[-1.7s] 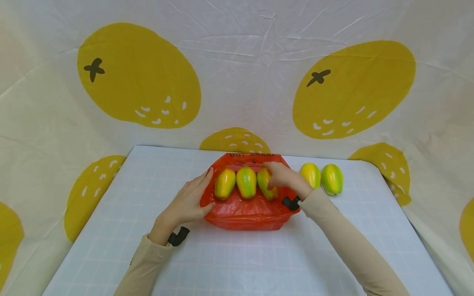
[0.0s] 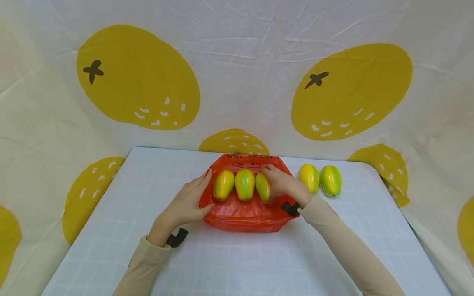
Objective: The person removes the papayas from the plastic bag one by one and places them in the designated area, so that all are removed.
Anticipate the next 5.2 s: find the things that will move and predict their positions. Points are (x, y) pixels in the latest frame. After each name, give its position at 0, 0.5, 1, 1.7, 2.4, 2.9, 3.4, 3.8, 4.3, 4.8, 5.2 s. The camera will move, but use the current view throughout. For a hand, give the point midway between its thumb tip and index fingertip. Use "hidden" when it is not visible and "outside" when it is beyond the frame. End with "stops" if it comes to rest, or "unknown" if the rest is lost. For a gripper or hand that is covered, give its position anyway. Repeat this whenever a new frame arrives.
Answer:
yellow-green papaya: (264, 187) (263, 188) (264, 188) (264, 189) (267, 182) (271, 179) (279, 178) (293, 176) (322, 173) (349, 172) (365, 173)
right hand: (261, 187) (260, 188) (258, 188) (259, 189) (265, 182) (270, 180) (281, 180) (298, 179) (328, 178) (356, 178) (373, 177)

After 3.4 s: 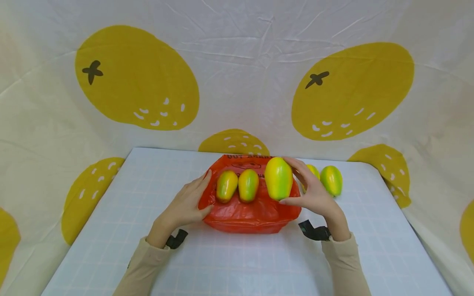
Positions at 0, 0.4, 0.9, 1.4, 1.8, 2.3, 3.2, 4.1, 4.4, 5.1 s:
yellow-green papaya: (278, 178) (293, 177) (321, 173) (349, 172) (366, 173) (370, 181) (362, 183) (353, 182) stops
right hand: (281, 180) (298, 180) (329, 179) (357, 178) (374, 178) (377, 186) (368, 183) (355, 181) (355, 182) (352, 178)

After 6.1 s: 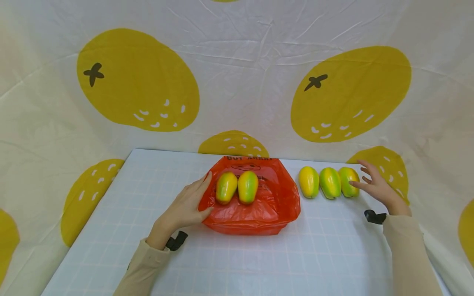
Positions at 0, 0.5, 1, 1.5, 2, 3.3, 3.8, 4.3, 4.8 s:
left hand: (210, 192) (211, 191) (211, 191) (210, 187) (206, 185) stops
right hand: (356, 171) (356, 165) (351, 157) (335, 151) (309, 145) (246, 174) (241, 186) stops

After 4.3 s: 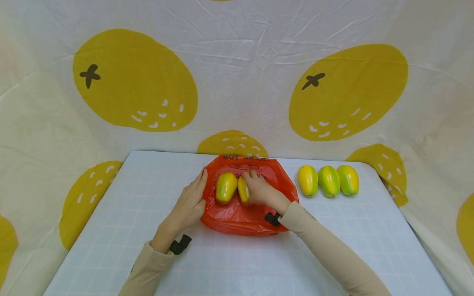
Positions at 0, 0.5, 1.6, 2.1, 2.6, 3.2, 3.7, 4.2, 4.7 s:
yellow-green papaya: (245, 188) (246, 187) (255, 177) (268, 176) (294, 174) (309, 185) (317, 199) (319, 210) (318, 214)
right hand: (241, 190) (243, 187) (252, 180) (267, 180) (296, 178) (313, 188) (325, 203) (326, 212) (324, 215)

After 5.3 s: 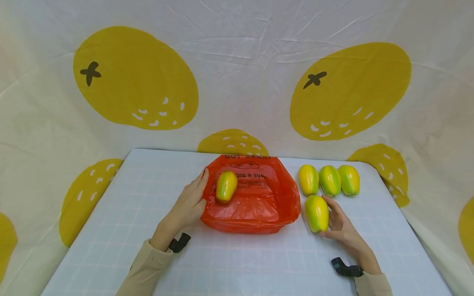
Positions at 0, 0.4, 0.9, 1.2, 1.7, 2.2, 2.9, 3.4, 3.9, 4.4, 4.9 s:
right hand: (322, 216) (322, 216) (321, 216) (320, 215) (321, 215) (320, 216) (322, 215) (329, 212) (331, 204) (327, 190) (318, 175)

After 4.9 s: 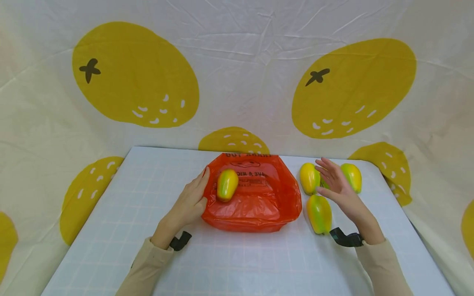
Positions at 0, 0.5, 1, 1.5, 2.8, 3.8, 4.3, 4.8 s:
yellow-green papaya: (227, 185) (227, 185) (227, 185) (227, 185) (225, 185) (228, 181) (235, 178) (247, 179)
right hand: (320, 173) (305, 163) (279, 156) (251, 160) (222, 183) (226, 179) (233, 177) (247, 177)

